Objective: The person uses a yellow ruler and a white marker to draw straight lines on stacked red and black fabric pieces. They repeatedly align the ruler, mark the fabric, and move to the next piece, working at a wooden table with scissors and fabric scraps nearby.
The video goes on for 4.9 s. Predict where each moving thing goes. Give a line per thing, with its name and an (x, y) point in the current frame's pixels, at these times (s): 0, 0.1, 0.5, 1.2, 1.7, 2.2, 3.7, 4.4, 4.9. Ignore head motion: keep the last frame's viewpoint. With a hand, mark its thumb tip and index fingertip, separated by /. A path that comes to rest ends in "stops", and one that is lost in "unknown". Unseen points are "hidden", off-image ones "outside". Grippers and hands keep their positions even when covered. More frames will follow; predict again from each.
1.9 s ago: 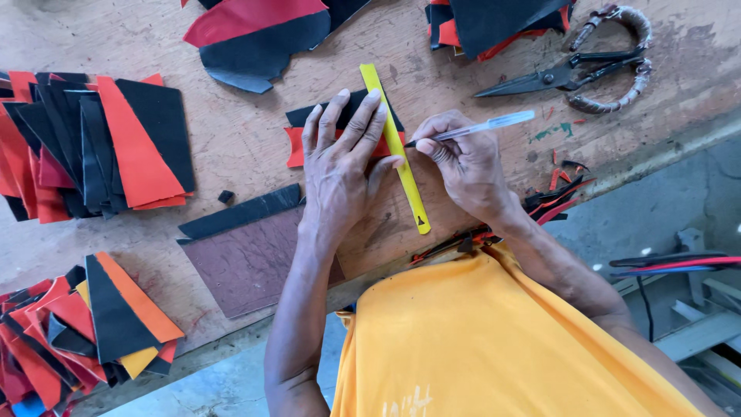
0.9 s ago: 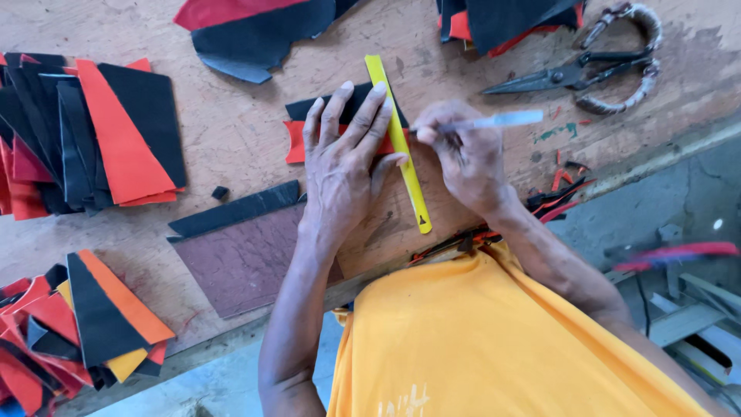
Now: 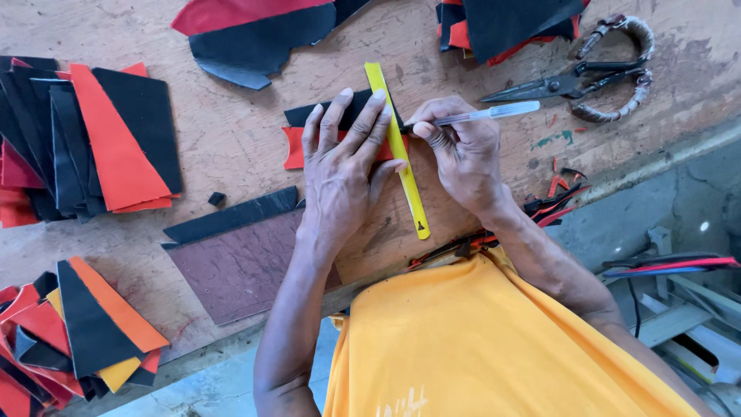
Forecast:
yellow ruler: (397, 151) (398, 151) (395, 150) (396, 140) (410, 140) (440, 139) (410, 100) (440, 107) (423, 148)
white marker pen: (471, 116) (467, 107) (461, 81) (405, 161) (426, 149) (484, 182) (461, 136) (463, 158) (457, 181)
orange-red and black fabric piece: (345, 129) (345, 129) (345, 129) (345, 129) (345, 129) (345, 129) (343, 114) (350, 73) (526, 0)
left hand: (401, 163)/(386, 110) (403, 163)/(386, 111) (402, 164)/(386, 108) (374, 143)/(358, 94) (373, 137)/(355, 93) (389, 164)/(396, 145) (363, 129)/(350, 103) (359, 41)/(359, 24) outside
right hand: (412, 123)/(419, 116) (413, 121)/(420, 117) (407, 98)/(414, 95) (408, 198)/(434, 163) (430, 186)/(443, 161) (487, 175)/(503, 162) (453, 170)/(448, 162) (468, 173)/(469, 172) (467, 190)/(467, 180)

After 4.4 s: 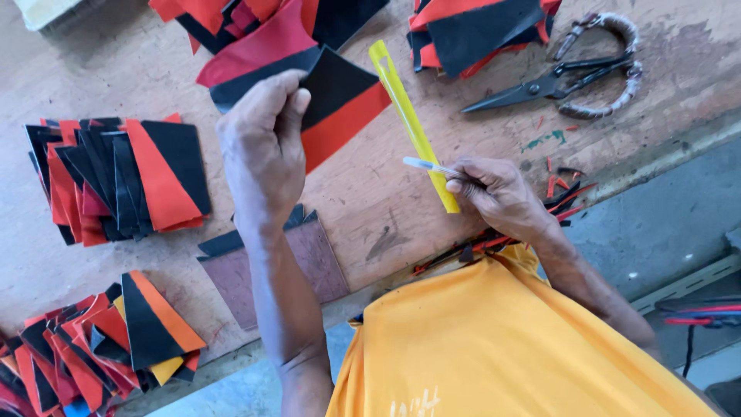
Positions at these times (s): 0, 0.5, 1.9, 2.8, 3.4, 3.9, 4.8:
yellow ruler: (415, 127) (401, 164) (400, 99) (420, 56) (416, 60) (386, 96) (366, 143)
white marker pen: (443, 170) (438, 192) (431, 145) (454, 131) (449, 151) (418, 189) (392, 210)
orange-red and black fabric piece: (324, 110) (474, 25) (450, 18) stops
crimson and black curved fabric piece: (257, 64) (257, 64) (257, 64) (321, 130) (324, 131) (334, 131) (342, 140)
left hand: (299, 86)/(296, 74) outside (269, 87)/(206, 74) (341, 187)/(332, 176) (305, 141)/(254, 118) (322, 146)/(296, 125) (333, 156)/(294, 120)
right hand: (449, 183)/(452, 183) (447, 200)/(449, 190) (432, 169)/(441, 144) (429, 148)/(446, 139) (428, 152)/(439, 125) (413, 179)/(422, 139) (402, 207)/(385, 166)

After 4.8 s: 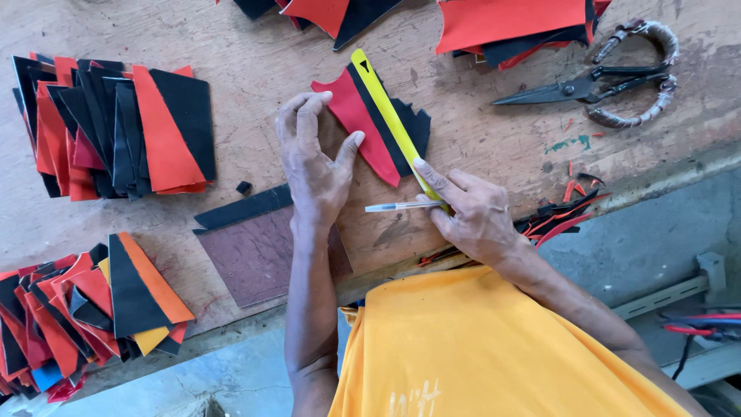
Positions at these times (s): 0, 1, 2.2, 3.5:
white marker pen: (417, 205) (422, 209) (418, 202) (437, 170)
left hand: (361, 139)/(328, 95) (363, 137)/(359, 119) (363, 149)/(378, 105) (360, 151)/(376, 103)
right hand: (425, 202)/(417, 158) (430, 202)/(422, 162) (428, 199)/(418, 155) (447, 191)/(437, 169)

